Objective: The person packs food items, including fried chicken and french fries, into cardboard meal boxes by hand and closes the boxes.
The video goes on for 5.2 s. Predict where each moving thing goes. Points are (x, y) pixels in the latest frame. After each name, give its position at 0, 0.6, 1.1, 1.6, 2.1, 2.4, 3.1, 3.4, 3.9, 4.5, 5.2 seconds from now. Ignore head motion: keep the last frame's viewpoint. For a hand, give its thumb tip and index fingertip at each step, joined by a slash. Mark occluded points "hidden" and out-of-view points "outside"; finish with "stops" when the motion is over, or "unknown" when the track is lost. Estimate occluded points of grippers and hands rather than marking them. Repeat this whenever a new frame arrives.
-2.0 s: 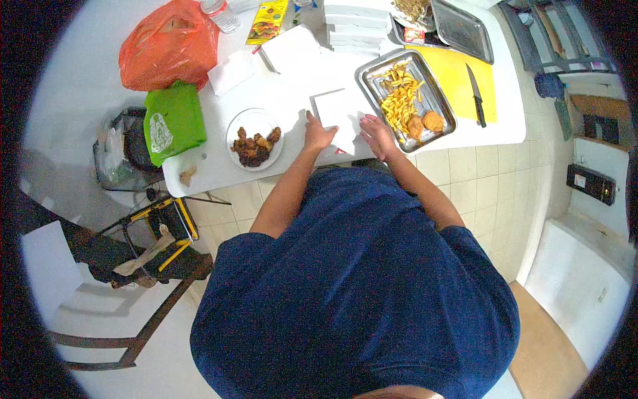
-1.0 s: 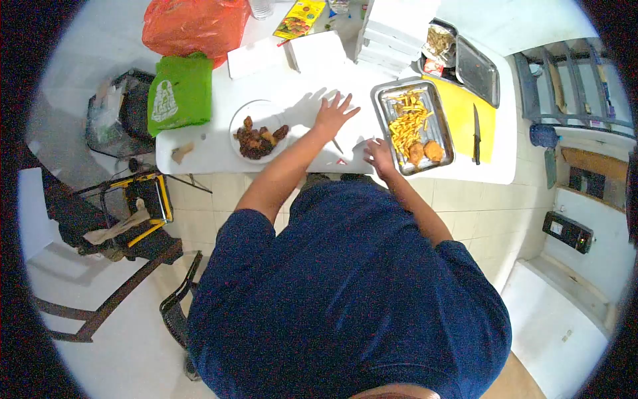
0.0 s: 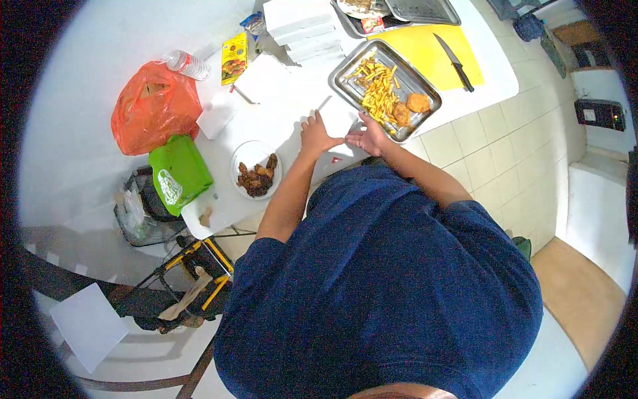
white cardboard meal box: (339, 118) (337, 118) (337, 122) (334, 123) (336, 117) (330, 117) (327, 117) (318, 115) stops
left hand: (341, 141)/(315, 112) (340, 142)/(314, 114) (339, 146)/(313, 119) (332, 139)/(312, 120) (344, 124)/(322, 103) (340, 131)/(320, 105) (316, 113)/(316, 101) (294, 101)/(300, 104) (287, 106)/(279, 98) (287, 127)/(259, 119) (324, 149)/(293, 125)
right hand: (360, 113)/(360, 124) (358, 115)/(354, 124) (361, 115)/(354, 128) (361, 108)/(353, 129) (348, 112)/(342, 113) (344, 122)/(348, 121) (341, 129)/(344, 128) (339, 128)/(342, 128) (340, 128)/(344, 128) (336, 134)/(335, 144) (380, 116)/(384, 116)

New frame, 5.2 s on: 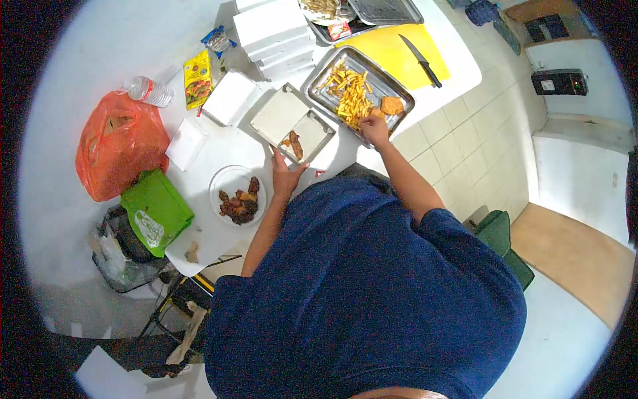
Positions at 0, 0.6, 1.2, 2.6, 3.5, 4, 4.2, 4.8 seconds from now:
white cardboard meal box: (294, 128) (301, 129) (302, 128) (303, 130) (310, 141) (305, 136) (304, 136) (307, 140)
round breaded fried patty: (376, 117) (374, 117) (364, 114) (308, 146) (308, 146) (308, 146) (308, 146) hidden
left hand: (308, 165)/(273, 144) (311, 169)/(283, 147) (309, 167)/(283, 148) (282, 135)/(273, 126) (281, 157)/(279, 141) (278, 150)/(275, 138) (275, 151)/(273, 136) (276, 146)/(273, 137)
right hand: (358, 124)/(362, 124) (380, 123)/(386, 127) (372, 116)/(374, 118) (323, 112)/(327, 103) (334, 128)/(324, 117) (334, 125)/(321, 116) (333, 122)/(320, 115) (333, 126)/(324, 120)

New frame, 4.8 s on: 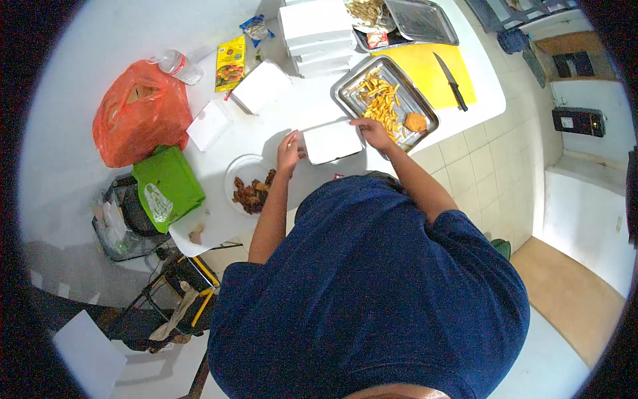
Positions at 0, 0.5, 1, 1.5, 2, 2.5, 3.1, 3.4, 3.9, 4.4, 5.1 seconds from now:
white cardboard meal box: (332, 142) (330, 142) (331, 143) (321, 138) (267, 95) (257, 85) stops
white cardboard meal box: (209, 126) (209, 126) (209, 126) (209, 126) (209, 126) (209, 126) (209, 126) (209, 126) (230, 129) (286, 143) (329, 130)
left hand: (302, 142)/(298, 133) (319, 158)/(306, 153) (318, 160)/(305, 156) (312, 158)/(301, 145) (261, 123)/(244, 115) (258, 110)/(245, 104) (219, 139)/(202, 142) (205, 140)/(190, 151) (223, 142)/(215, 153) (285, 157)/(279, 160) (331, 153)/(312, 116)
right hand: (359, 132)/(352, 125) (348, 143)/(360, 145) (349, 146)/(363, 148) (342, 144)/(347, 133) (293, 93)/(292, 85) (282, 83)/(285, 69) (250, 141)/(252, 125) (223, 135)/(227, 117) (238, 141)/(242, 121) (301, 138)/(300, 125) (344, 135)/(353, 127)

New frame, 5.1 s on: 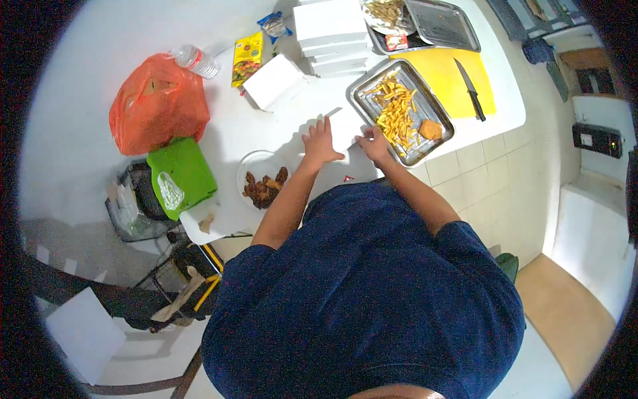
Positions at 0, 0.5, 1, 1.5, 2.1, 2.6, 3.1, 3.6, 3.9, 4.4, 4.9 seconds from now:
white cardboard meal box: (342, 132) (348, 130) (343, 136) (336, 131) (326, 120) (329, 122) (331, 125) (337, 124) (340, 127) stops
round breaded fried patty: (431, 130) (431, 130) (431, 130) (431, 130) (431, 130) (431, 130) (431, 130) (431, 130) (431, 129) (419, 127) (403, 127)
left hand: (341, 156)/(325, 118) (348, 156)/(329, 119) (343, 149)/(327, 119) (323, 123)/(326, 124) (299, 103)/(295, 105) (315, 138)/(296, 118) (334, 163)/(308, 142) (339, 164)/(312, 141) (340, 164)/(313, 141) (340, 167)/(311, 146) (340, 166)/(318, 146)
right hand: (357, 138)/(366, 130) (364, 133)/(354, 140) (370, 127)/(362, 136) (356, 138)/(361, 139) (353, 144)/(354, 151) (354, 150)/(351, 157) (353, 153)/(351, 161) (391, 143)/(393, 139) (432, 135)/(441, 134) (424, 132)/(424, 137) (409, 127)/(413, 129)

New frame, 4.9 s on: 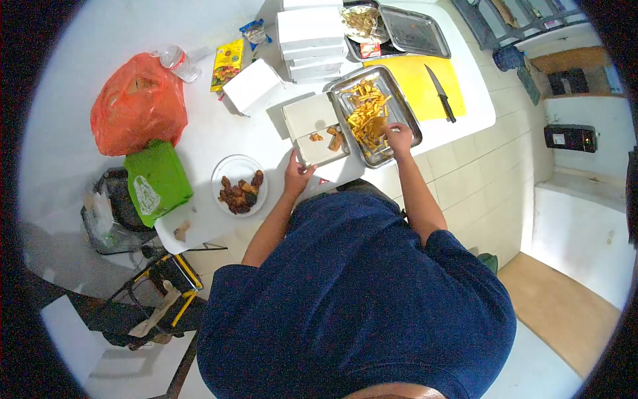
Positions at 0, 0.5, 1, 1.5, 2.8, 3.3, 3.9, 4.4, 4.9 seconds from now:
round breaded fried patty: (377, 128) (327, 141) (309, 150) stops
left hand: (315, 168)/(294, 149) (315, 169)/(298, 149) (315, 169)/(298, 149) (315, 166)/(300, 148) (301, 151)/(293, 138) (301, 151)/(292, 140) (294, 138)/(270, 126) (285, 128)/(280, 113) (290, 148)/(292, 133)
right hand: (383, 127)/(387, 129) (335, 142)/(339, 140) (328, 155)/(330, 152) (328, 148)/(327, 142) (324, 142)/(323, 138) (325, 158)/(328, 156) (326, 135)/(332, 133) (333, 114)/(336, 100) (349, 133)/(339, 120)

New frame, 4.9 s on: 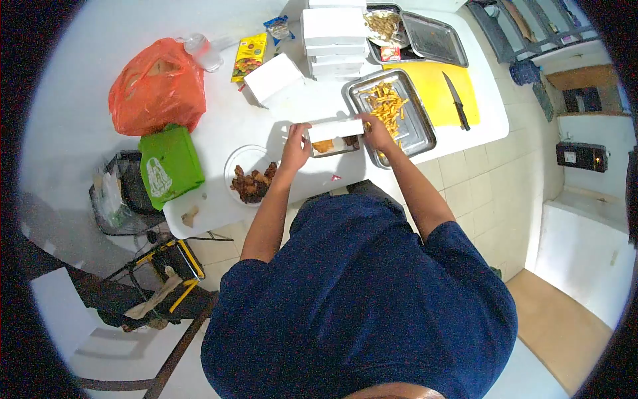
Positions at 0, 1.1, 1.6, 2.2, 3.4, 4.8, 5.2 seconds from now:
white cardboard meal box: (335, 136) (334, 137) (324, 132) (295, 111) (255, 70) (256, 46) (265, 74)
left hand: (306, 141)/(310, 126) (317, 151)/(310, 143) (311, 146)/(302, 139) (286, 132)/(274, 126) (248, 92)/(238, 90) (242, 66)/(232, 66) (258, 89)/(243, 88)
right hand: (365, 132)/(357, 118) (356, 151)/(362, 146) (345, 143)/(347, 140) (323, 115)/(324, 112) (281, 72)/(286, 63) (284, 53)/(296, 42) (283, 75)/(296, 60)

